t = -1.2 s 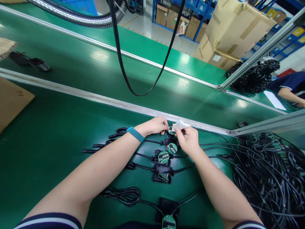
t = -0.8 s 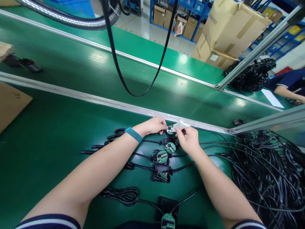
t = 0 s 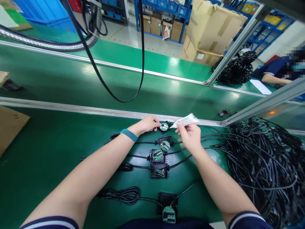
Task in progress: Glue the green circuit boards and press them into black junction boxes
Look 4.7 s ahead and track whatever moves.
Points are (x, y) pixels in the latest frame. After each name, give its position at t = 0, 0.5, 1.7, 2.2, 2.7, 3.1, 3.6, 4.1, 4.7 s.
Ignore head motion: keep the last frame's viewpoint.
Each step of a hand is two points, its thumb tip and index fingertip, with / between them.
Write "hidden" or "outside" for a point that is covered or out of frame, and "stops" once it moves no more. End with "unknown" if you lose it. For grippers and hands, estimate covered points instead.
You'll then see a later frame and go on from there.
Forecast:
white glue tube: (186, 121) (183, 142) (171, 146) (163, 142) (164, 142) (167, 143) (176, 146) (175, 147) (176, 149)
left hand: (162, 125)/(159, 126) (156, 136)/(156, 137) (157, 143)/(159, 144) (157, 142)/(159, 142) stops
right hand: (178, 123)/(177, 124) (175, 145)/(172, 146) (166, 148)/(164, 148) (158, 145)/(157, 144) (160, 145)/(157, 145) (163, 147)/(159, 146) (170, 149)/(167, 148) stops

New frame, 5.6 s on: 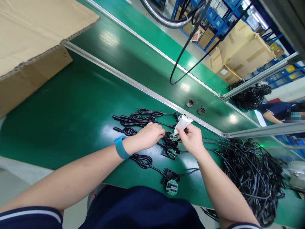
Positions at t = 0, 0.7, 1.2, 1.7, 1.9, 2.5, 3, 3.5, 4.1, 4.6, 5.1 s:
white glue tube: (183, 123) (183, 122) (184, 125) (181, 125) (182, 124) (184, 124) (185, 124) (206, 144) (194, 156) (180, 150) (187, 149)
left hand: (162, 136)/(162, 138) (162, 135)/(162, 138) (161, 135)/(162, 138) (162, 135)/(162, 139) (162, 135)/(162, 138) (162, 135)/(162, 138) (162, 135)/(162, 138) (163, 145)/(162, 144) (163, 148)/(158, 152) stops
right hand: (178, 128)/(178, 131) (179, 127)/(180, 131) (179, 130)/(180, 133) (177, 130)/(178, 134) (178, 130)/(179, 133) (179, 130)/(180, 133) (181, 129)/(182, 133) (195, 144)/(192, 145) (186, 157)/(182, 156) (175, 151)/(171, 149) (182, 150)/(178, 149)

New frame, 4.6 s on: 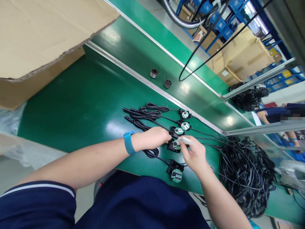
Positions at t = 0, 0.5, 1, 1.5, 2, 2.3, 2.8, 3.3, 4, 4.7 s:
white glue tube: (186, 141) (192, 140) (184, 144) (189, 143) (196, 144) (228, 164) (197, 183) (189, 182) (199, 190) (193, 190)
left hand: (167, 139)/(163, 143) (167, 140)/(163, 144) (167, 140)/(163, 144) (168, 139)/(163, 144) (168, 141)/(163, 144) (168, 142)/(164, 143) (165, 167)/(166, 166) (164, 166)/(164, 167) stops
right hand: (182, 141)/(178, 140) (187, 141)/(184, 140) (180, 145)/(176, 145) (184, 143)/(180, 143) (191, 144)/(188, 144) (213, 162)/(210, 160) (188, 180)/(184, 179) (183, 179)/(178, 177) (190, 184)/(186, 182) (188, 185)/(183, 183)

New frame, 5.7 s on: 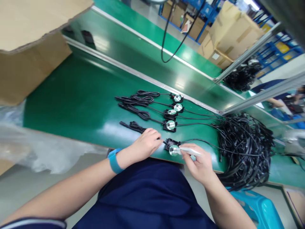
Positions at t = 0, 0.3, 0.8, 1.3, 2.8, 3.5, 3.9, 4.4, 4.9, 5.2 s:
white glue tube: (189, 151) (230, 122) (218, 108) (213, 106) (216, 113) stops
left hand: (160, 143)/(161, 145) (161, 142)/(164, 142) (159, 141)/(164, 141) (161, 142)/(164, 141) (170, 147)/(169, 145) (170, 147)/(169, 142) (171, 148)/(170, 143) stops
right hand: (184, 152)/(180, 151) (226, 119)/(226, 122) (232, 91)/(230, 87) (225, 97)/(222, 98) (179, 160)/(176, 165) (180, 156)/(178, 160) (180, 159)/(178, 163) (183, 152)/(179, 153) (180, 153)/(173, 153) (181, 154)/(174, 155)

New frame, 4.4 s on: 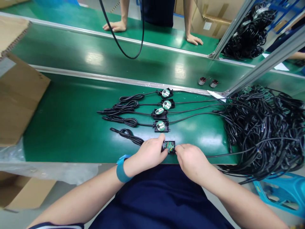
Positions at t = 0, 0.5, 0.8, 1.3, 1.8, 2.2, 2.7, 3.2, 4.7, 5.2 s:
right hand: (179, 152)/(177, 153) (176, 154)/(170, 154) (177, 156)/(171, 157) (178, 155)/(171, 154) (174, 153)/(174, 150) (172, 153)/(172, 150) (172, 155)/(171, 148) (169, 158)/(170, 153) (178, 152)/(175, 154) (173, 156)/(180, 164)

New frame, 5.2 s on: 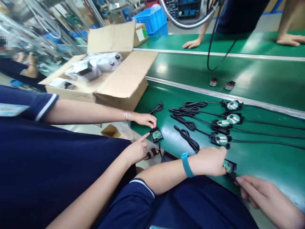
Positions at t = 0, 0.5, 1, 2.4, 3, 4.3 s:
left hand: (226, 169)/(224, 158) (224, 166)/(224, 157) (222, 164)/(223, 158) (222, 164)/(222, 159) (222, 164)/(222, 159) (217, 161)/(217, 166)
right hand: (235, 179)/(240, 194) (236, 178)/(241, 188) (246, 180)/(237, 178) (246, 170)/(248, 182) (238, 170)/(237, 168) (231, 167)/(235, 163)

